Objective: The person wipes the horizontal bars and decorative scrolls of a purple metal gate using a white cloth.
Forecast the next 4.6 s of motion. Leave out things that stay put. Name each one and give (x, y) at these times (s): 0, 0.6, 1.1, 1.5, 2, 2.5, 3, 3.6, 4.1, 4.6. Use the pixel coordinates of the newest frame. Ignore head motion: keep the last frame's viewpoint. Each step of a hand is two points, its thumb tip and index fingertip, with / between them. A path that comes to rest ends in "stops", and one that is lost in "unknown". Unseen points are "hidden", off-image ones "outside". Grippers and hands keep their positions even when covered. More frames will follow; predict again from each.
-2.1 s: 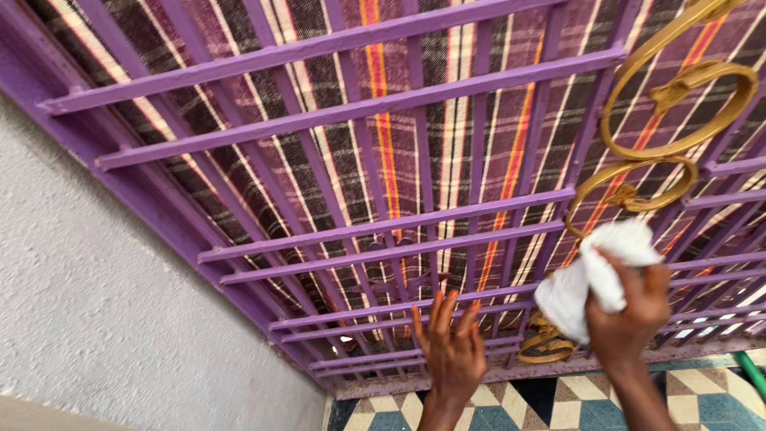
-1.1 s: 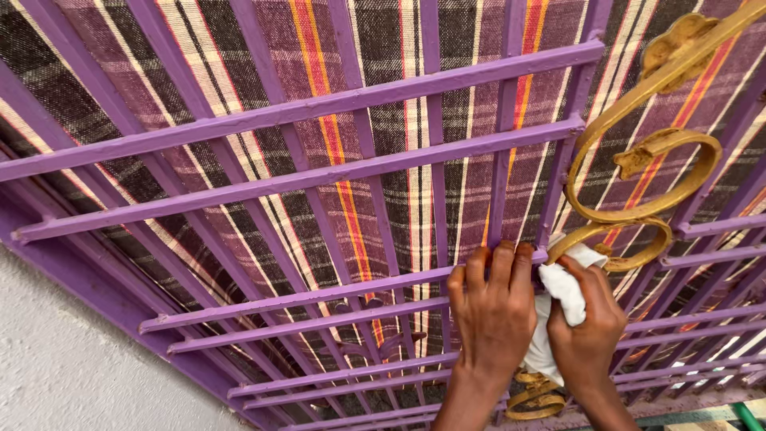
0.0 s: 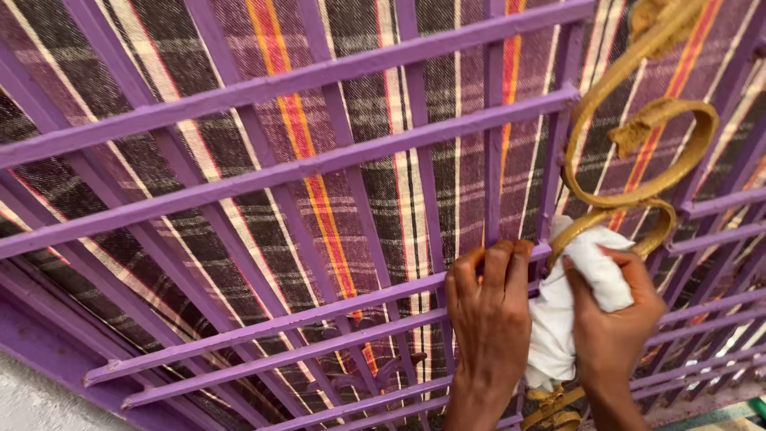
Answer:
white cloth: (572, 299) (580, 279) (575, 303) (589, 283) (589, 329) (559, 329) (583, 341) (602, 339) (608, 369) (630, 365)
left hand: (518, 274)/(521, 242) (520, 264)/(522, 234) (522, 267)/(522, 236) (512, 272)/(525, 236) (510, 264)/(527, 231) (516, 271)/(542, 232) (510, 261)/(535, 230) stops
right hand: (567, 262)/(586, 253) (585, 236)/(609, 226) (566, 274)/(577, 261) (593, 236)/(620, 228) (588, 322)/(579, 281) (568, 272)/(583, 247) (598, 337)/(589, 293) (612, 332)/(600, 292) (614, 334)/(617, 302) (643, 335)/(643, 299)

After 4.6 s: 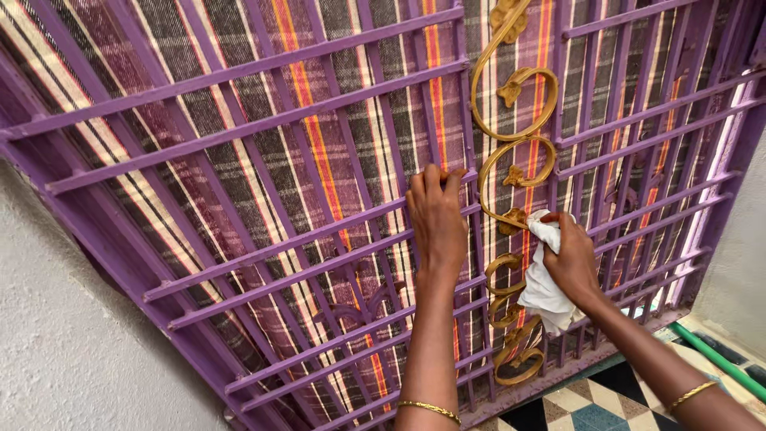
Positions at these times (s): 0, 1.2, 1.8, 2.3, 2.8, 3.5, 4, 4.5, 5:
white cloth: (545, 271) (551, 249) (552, 261) (552, 232) (551, 256) (562, 243) (532, 261) (547, 255) (578, 180)
left hand: (443, 201)/(457, 174) (439, 213)/(443, 180) (437, 214)/(443, 177) (445, 215)/(447, 175) (442, 210)/(445, 175) (470, 232)/(479, 206) (533, 266)/(499, 232) (537, 243)/(531, 233) (472, 223)/(457, 203)
right hand: (549, 248)/(544, 222) (551, 240)/(543, 221) (554, 261)/(538, 240) (548, 221)/(541, 199) (555, 254)/(570, 231) (557, 225)/(572, 212) (578, 225)/(585, 226) (540, 251)/(554, 213) (578, 197)/(573, 175)

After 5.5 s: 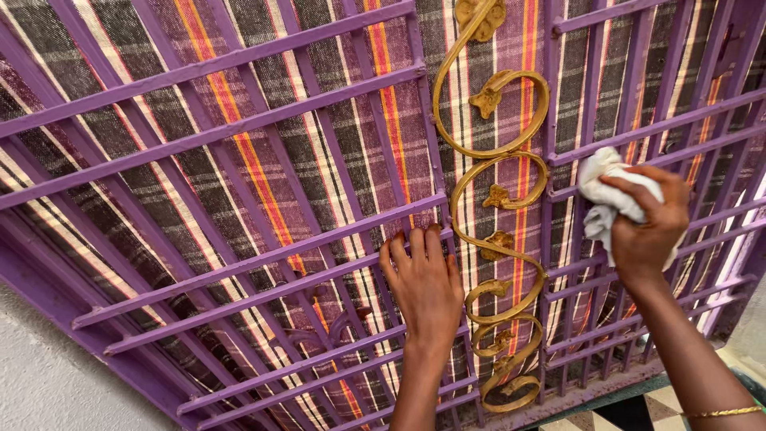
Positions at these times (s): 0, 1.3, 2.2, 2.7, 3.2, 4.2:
white cloth: (615, 198) (595, 244) (584, 250) (567, 287) (587, 286) (612, 244)
left hand: (450, 259)/(430, 233) (459, 271)/(430, 229) (453, 281)/(430, 226) (467, 287)/(449, 244) (485, 304)/(461, 260) (500, 333)/(485, 286)
right hand: (622, 199)/(613, 183) (593, 259)/(591, 239) (584, 259)/(567, 235) (575, 305)/(565, 280) (595, 290)/(604, 269) (618, 251)/(608, 228)

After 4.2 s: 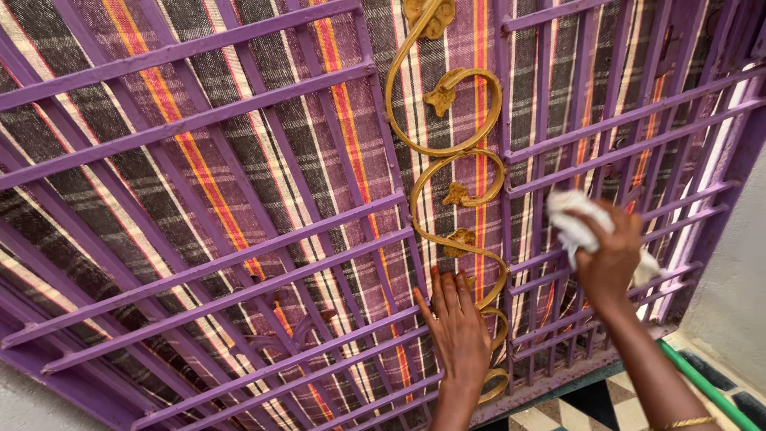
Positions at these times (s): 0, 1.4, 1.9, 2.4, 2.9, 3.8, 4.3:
white cloth: (579, 225) (559, 262) (552, 256) (555, 226) (549, 261) (519, 254) (527, 252)
right hand: (585, 232)/(576, 210) (563, 272)/(553, 244) (549, 270)/(526, 232) (557, 230)/(547, 201) (556, 273)/(539, 248) (524, 271)/(503, 236) (532, 262)/(516, 236)

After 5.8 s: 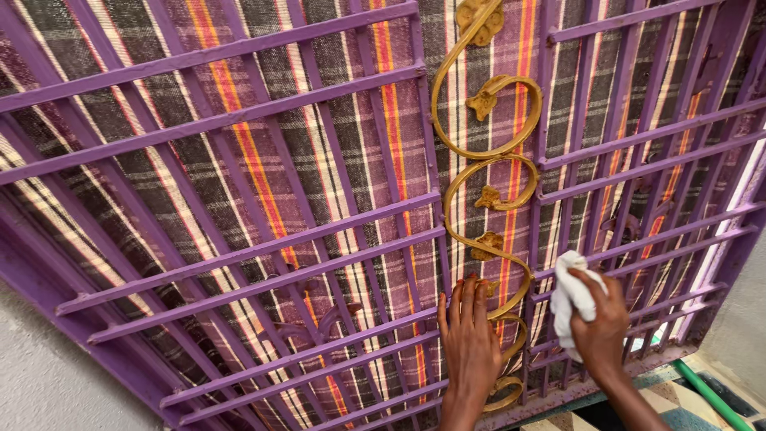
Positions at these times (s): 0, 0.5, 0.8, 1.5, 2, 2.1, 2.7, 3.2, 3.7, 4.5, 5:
white cloth: (570, 297) (521, 312) (482, 350) (532, 326) (494, 305) (482, 314) (501, 308) (485, 304) (507, 321) (589, 306) (494, 339)
left hand: (487, 329)/(477, 286) (449, 334)/(437, 303) (449, 337)/(442, 307) (456, 332)/(450, 303) (454, 323)/(441, 299) (452, 325)/(441, 298) (454, 322)/(444, 299) (453, 320)/(441, 298) (454, 319)/(443, 299) (453, 322)/(442, 304) (468, 330)/(448, 303)
right hand: (579, 303)/(575, 272) (523, 344)/(504, 302) (485, 343)/(470, 307) (531, 336)/(500, 305) (506, 322)/(478, 289) (493, 327)/(460, 295) (515, 310)/(489, 280) (493, 313)/(472, 285) (513, 343)/(497, 304) (548, 294)/(518, 276) (501, 357)/(486, 324)

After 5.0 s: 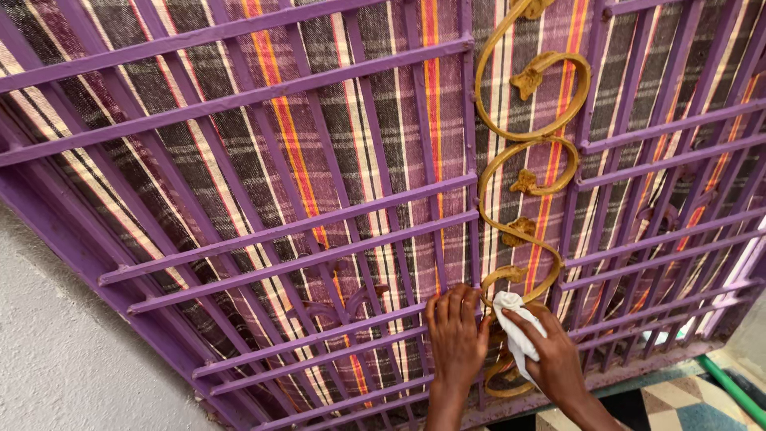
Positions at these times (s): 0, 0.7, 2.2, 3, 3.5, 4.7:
white cloth: (517, 329) (539, 340) (497, 357) (516, 377) (470, 338) (465, 329)
left hand: (491, 319)/(472, 290) (485, 319)/(476, 290) (474, 338)/(482, 292) (469, 322)/(477, 295) (413, 331)/(394, 311) (356, 334)/(353, 325)
right hand: (523, 347)/(510, 314) (551, 343)/(545, 311) (497, 362)/(495, 332) (517, 348)/(513, 320) (460, 349)/(454, 312) (469, 344)/(451, 318)

